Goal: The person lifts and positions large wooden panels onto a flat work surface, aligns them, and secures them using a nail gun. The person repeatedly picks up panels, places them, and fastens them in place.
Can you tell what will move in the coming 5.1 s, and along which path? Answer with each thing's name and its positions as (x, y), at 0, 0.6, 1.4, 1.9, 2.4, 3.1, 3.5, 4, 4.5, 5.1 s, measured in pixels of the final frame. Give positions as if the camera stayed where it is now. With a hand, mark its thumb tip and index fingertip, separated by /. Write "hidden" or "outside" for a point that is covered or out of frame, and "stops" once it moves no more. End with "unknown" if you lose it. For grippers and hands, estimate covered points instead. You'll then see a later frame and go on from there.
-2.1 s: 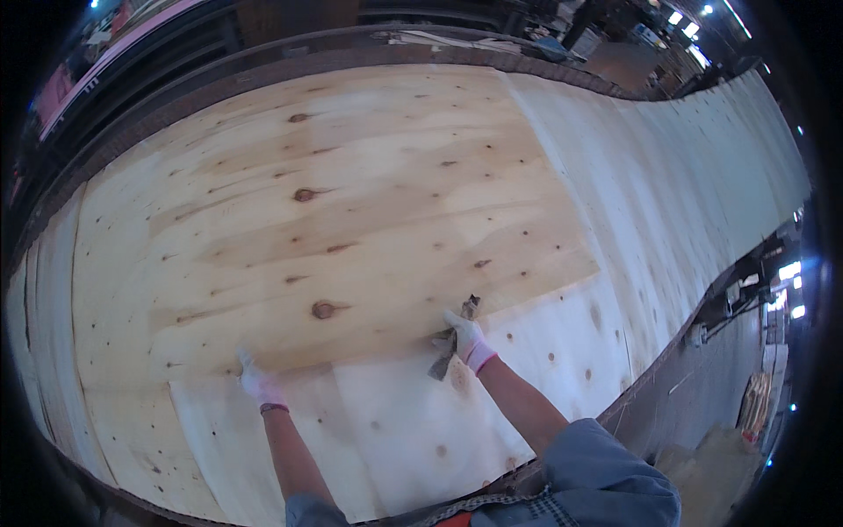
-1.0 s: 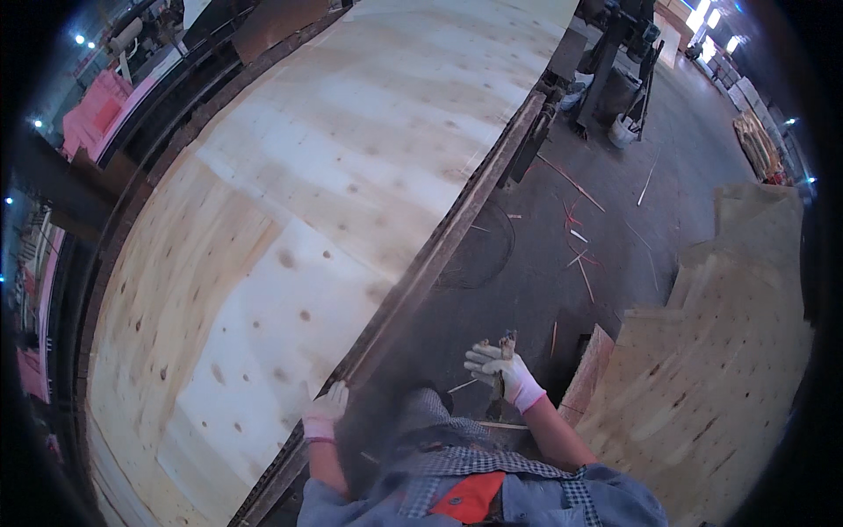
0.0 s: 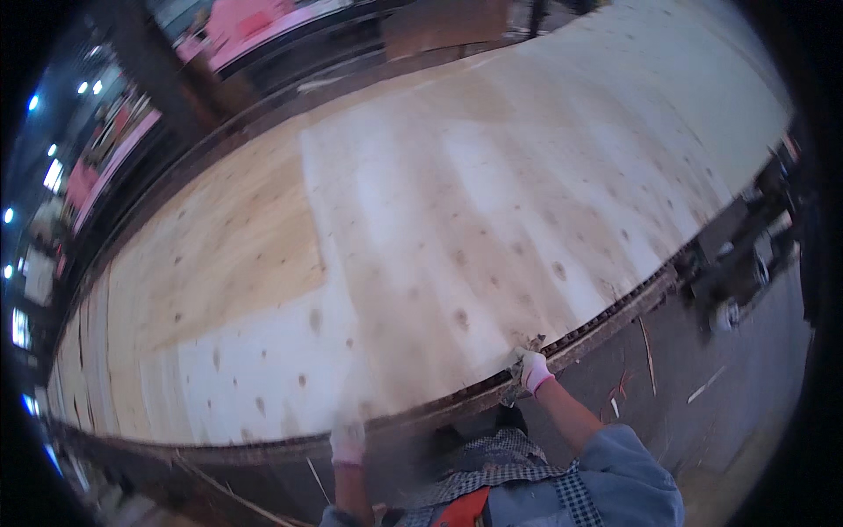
tape-wrapped cutting knife: (522, 369) (522, 328) outside outside outside outside outside outside outside hidden
left hand: (336, 414)/(343, 412) (478, 507)/(476, 503) (641, 526)/(646, 520) outside/(649, 525) outside outside unknown
right hand: (518, 344)/(515, 350) (501, 325)/(511, 330) outside outside outside outside outside outside unknown

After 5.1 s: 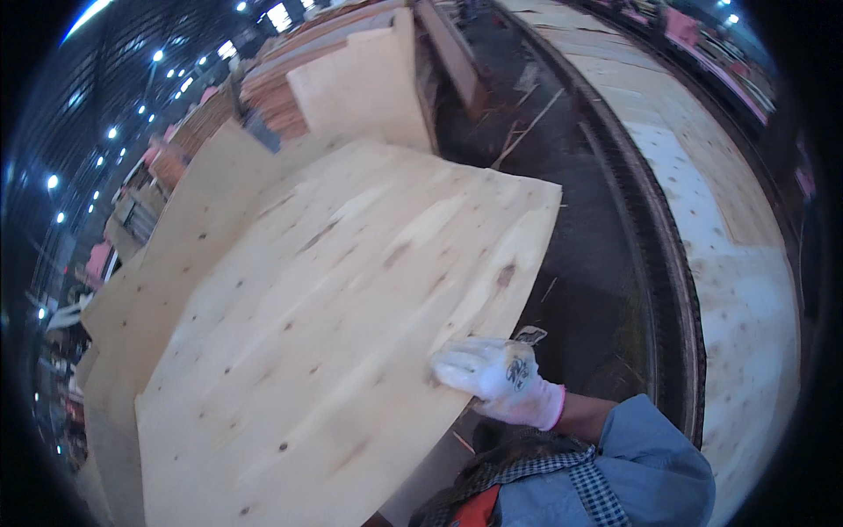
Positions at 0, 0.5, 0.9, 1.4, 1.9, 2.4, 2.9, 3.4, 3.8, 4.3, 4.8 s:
tape-wrapped cutting knife: (527, 337) (678, 312) (785, 361) (720, 412) (692, 445) (726, 440) (725, 440) (733, 424) (720, 439) (723, 443) (727, 437)
large knotty veneer sheet: (329, 316) (452, 217) (787, 239) (781, 299) (775, 280) (787, 316) (787, 316) (786, 342) (781, 329) (780, 320) (777, 319)
left hand: (267, 434)/(272, 417) (460, 243)/(457, 237) (767, 188)/(772, 186) (710, 299)/(709, 312) (730, 277)/(725, 278) (736, 306)/(735, 304) (738, 302)/(734, 305) (742, 290)/(739, 293) (722, 316)/(727, 307) (738, 300)/(734, 305) (727, 318)/(724, 321)
right hand: (468, 394)/(436, 368) (674, 314)/(670, 292) (794, 346)/(797, 351) (734, 416)/(732, 414) (704, 443)/(704, 445) (735, 441)/(733, 438) (738, 441)/(734, 442) (744, 425)/(739, 428) (732, 441)/(727, 444) (738, 442)/(731, 445) (740, 439)/(733, 441)

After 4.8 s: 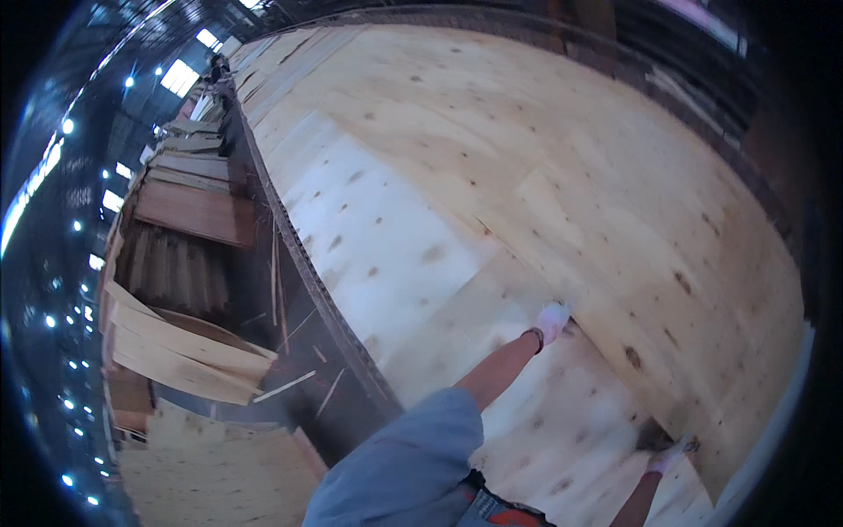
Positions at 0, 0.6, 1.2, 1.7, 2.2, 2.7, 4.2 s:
tape-wrapped cutting knife: (663, 440) (569, 454) (387, 474) (324, 499) (276, 513) outside outside
large knotty veneer sheet: (672, 283) outside stops
large speckled veneer sheet: hidden (244, 510) (244, 510) (244, 510) (224, 508) (222, 486) (222, 475)
left hand: (572, 316)/(572, 314) (353, 468)/(358, 465) outside outside outside outside outside
right hand: (687, 439)/(682, 433) (569, 442)/(569, 427) (379, 475)/(386, 465) (346, 495)/(348, 487) (281, 518)/(277, 515) outside outside

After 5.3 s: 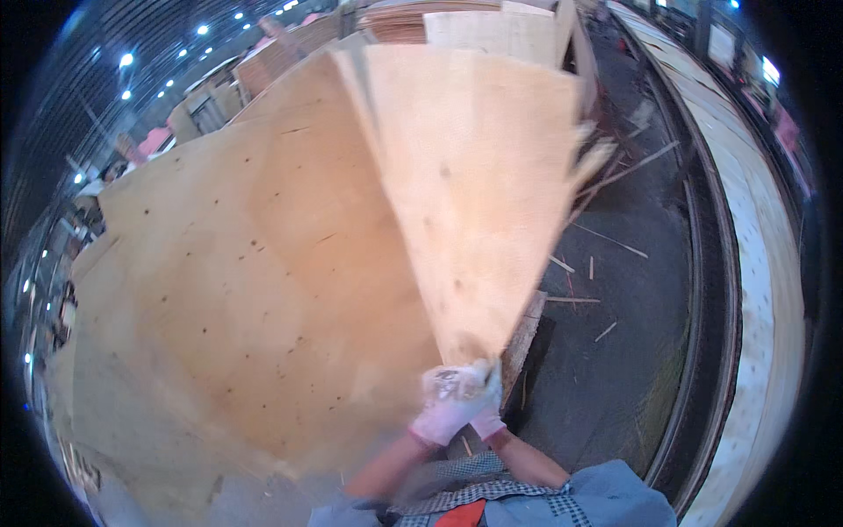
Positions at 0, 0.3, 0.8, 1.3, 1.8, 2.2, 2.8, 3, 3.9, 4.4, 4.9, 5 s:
tape-wrapped cutting knife: hidden hidden (613, 401) (739, 401) (686, 333) (678, 354) (687, 280) (671, 222) (664, 173) (660, 177) (663, 163) (663, 165)
large speckled veneer sheet: (468, 198) (547, 191) (637, 246) (734, 266) (730, 288) (729, 267) (730, 202) (716, 173) (713, 164) (715, 148) (708, 167) (706, 170)
left hand: (487, 378)/(476, 380) (557, 381)/(543, 390) (498, 420)/(520, 425) (617, 326)/(631, 328) (689, 202)/(677, 186) (696, 177)/(690, 163) (726, 149)/(724, 150) (714, 119)/(712, 121) (694, 113)/(692, 115) (699, 93)/(697, 94) (687, 118)/(685, 120) (684, 119)/(683, 121)
right hand: (459, 373)/(458, 376) (515, 386)/(513, 384) (595, 387)/(602, 380) (751, 387)/(747, 380) (703, 336)/(699, 335) (687, 357)/(684, 356) (706, 292)/(699, 297) (688, 233)/(681, 240) (678, 182)/(674, 190) (673, 186)/(670, 195) (675, 170)/(671, 181) (673, 172)/(670, 183)

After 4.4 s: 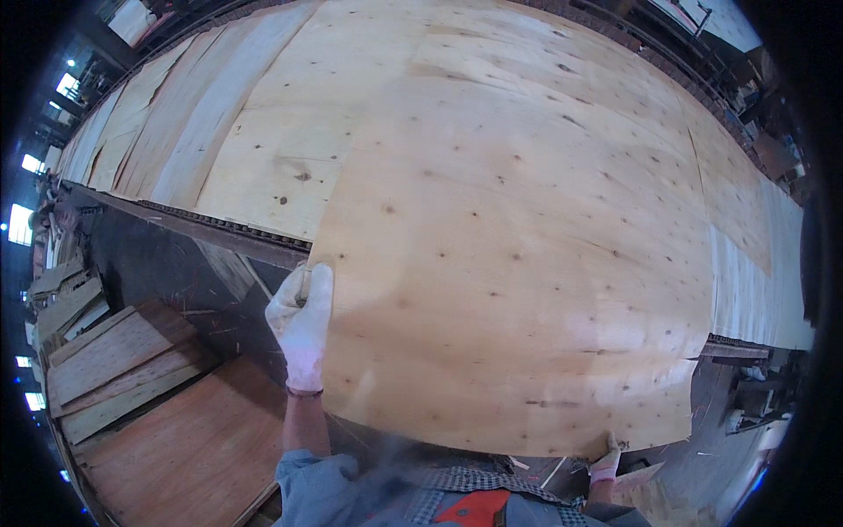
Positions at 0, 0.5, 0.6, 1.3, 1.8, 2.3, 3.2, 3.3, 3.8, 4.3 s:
tape-wrapped cutting knife: (599, 456) (588, 457) (592, 459) (589, 454) (587, 461) (586, 396) (355, 254) (360, 253) (470, 278) (558, 301)
large speckled veneer sheet: (514, 270) (517, 283) (520, 289) (539, 290) (522, 279) (523, 256) (493, 211) (497, 209) (516, 223) (561, 245)
left hand: (320, 268)/(324, 279) (332, 269)/(329, 267) (333, 275)/(329, 273) (325, 266)/(323, 263) (344, 270)/(325, 268) (452, 250)/(428, 222) (467, 229)/(457, 218) (474, 225)/(464, 215) (462, 219)/(439, 211) (492, 244)/(468, 228)
right hand: (610, 434)/(607, 428) (598, 437)/(594, 430) (600, 440)/(598, 432) (596, 440)/(594, 434) (597, 441)/(591, 435) (575, 384)/(579, 391) (357, 262)/(375, 260) (366, 260)/(384, 258) (469, 284)/(483, 280) (559, 305)/(574, 306)

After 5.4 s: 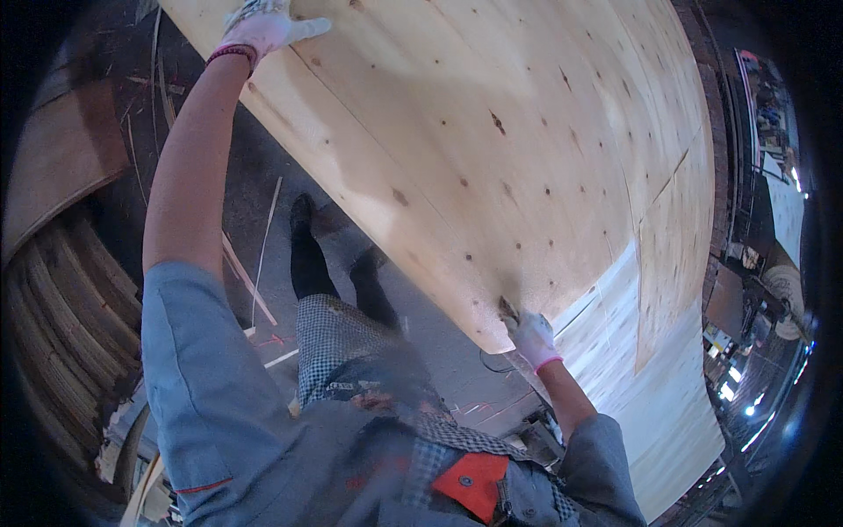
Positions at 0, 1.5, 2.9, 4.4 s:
tape-wrapped cutting knife: (508, 314) (353, 329) (592, 437) (559, 396)
large speckled veneer sheet: (461, 138) (468, 110) (532, 173) (532, 173)
narrow veneer offcut strip: hidden (315, 256) (681, 361) (588, 351)
left hand: (321, 29)/outside (309, 42)/(313, 13) (641, 418)/(637, 409) (532, 337)/(528, 318)
right hand: (506, 315)/(516, 321) (361, 333)/(362, 330) (601, 439)/(604, 435) (576, 394)/(572, 387)

